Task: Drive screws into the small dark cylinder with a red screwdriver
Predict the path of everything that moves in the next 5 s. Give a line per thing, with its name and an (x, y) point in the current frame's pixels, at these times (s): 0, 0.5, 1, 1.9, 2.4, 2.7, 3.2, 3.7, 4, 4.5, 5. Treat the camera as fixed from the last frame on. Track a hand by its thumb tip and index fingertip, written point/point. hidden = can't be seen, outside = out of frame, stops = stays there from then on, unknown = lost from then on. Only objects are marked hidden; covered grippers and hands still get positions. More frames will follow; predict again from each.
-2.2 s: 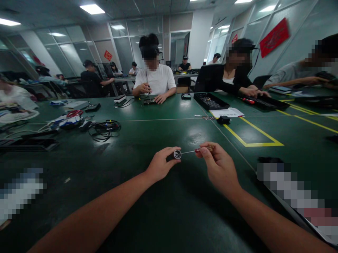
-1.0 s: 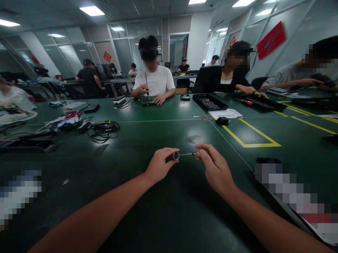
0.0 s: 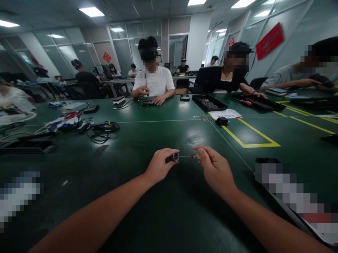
red screwdriver: (195, 156) (194, 155) (194, 153) (199, 150) (196, 151) (196, 155) (195, 154) stops
right hand: (199, 149)/(193, 150) (199, 149)/(194, 149) (200, 149)/(195, 149) (203, 143)/(203, 148) (201, 146)/(198, 148) (203, 145)/(197, 152) (201, 147)/(196, 148) (200, 147)/(196, 146) (201, 148)/(195, 150) (200, 148)/(196, 148) (199, 148)/(196, 148)

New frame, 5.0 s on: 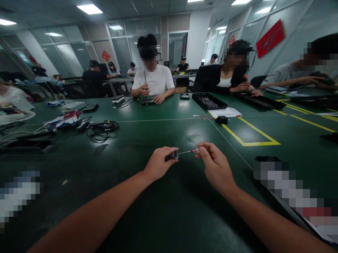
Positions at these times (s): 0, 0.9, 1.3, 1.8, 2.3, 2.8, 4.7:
small dark cylinder: (173, 155) (174, 156) (174, 158) (174, 157) (171, 151) (169, 153) (62, 151)
left hand: (177, 160)/(180, 150) (177, 161)/(180, 151) (178, 162)/(181, 152) (178, 162)/(180, 152) (175, 154)/(175, 143) (176, 155)/(175, 155) (65, 149)/(63, 144)

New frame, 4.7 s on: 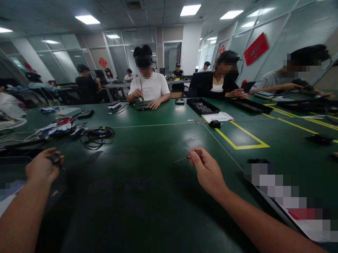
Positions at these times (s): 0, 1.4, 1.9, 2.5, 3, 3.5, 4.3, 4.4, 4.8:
small dark cylinder: (54, 160) (55, 159) (55, 159) (53, 159) (94, 146) (163, 155) (169, 158) (167, 157) (169, 159)
left hand: (56, 157)/(55, 152) (57, 156)/(55, 149) (57, 154)/(54, 149) (55, 156)/(55, 153) (96, 146)/(96, 138) (164, 163)/(166, 151) (171, 163)/(174, 153) (170, 161)/(173, 152) (172, 163)/(174, 155)

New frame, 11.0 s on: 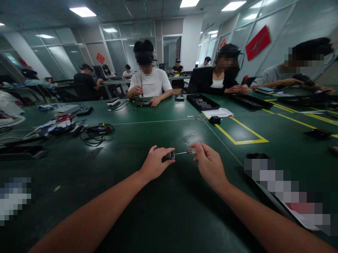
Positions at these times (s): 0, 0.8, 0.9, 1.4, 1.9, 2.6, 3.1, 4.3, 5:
right hand: (195, 143)/(189, 148) (195, 142)/(190, 148) (194, 143)/(190, 145) (197, 143)/(196, 149) (194, 142)/(192, 147) stops

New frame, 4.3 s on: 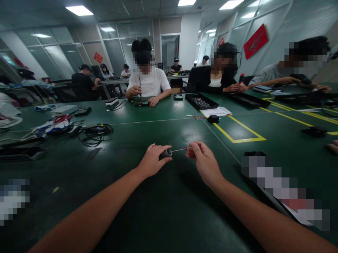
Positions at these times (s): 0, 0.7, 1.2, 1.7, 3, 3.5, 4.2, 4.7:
small dark cylinder: (167, 153) (167, 154) (166, 153) (167, 153) (167, 153) (167, 154) (165, 152) (175, 155)
red screwdriver: (188, 148) (188, 149) (188, 149) (188, 149) (187, 149) (188, 149) (192, 146) (196, 142)
left hand: (171, 158)/(172, 148) (171, 159)/(173, 148) (170, 158)/(171, 147) (170, 159)/(172, 147) (171, 159)/(172, 147) (171, 159)/(173, 148) (168, 156)/(169, 148) (179, 158)/(179, 154)
right hand: (192, 141)/(189, 146) (191, 142)/(188, 147) (191, 142)/(189, 147) (190, 143)/(188, 148) (193, 143)/(189, 144) (193, 142)/(189, 145) (198, 140)/(195, 143) (205, 138)/(200, 139)

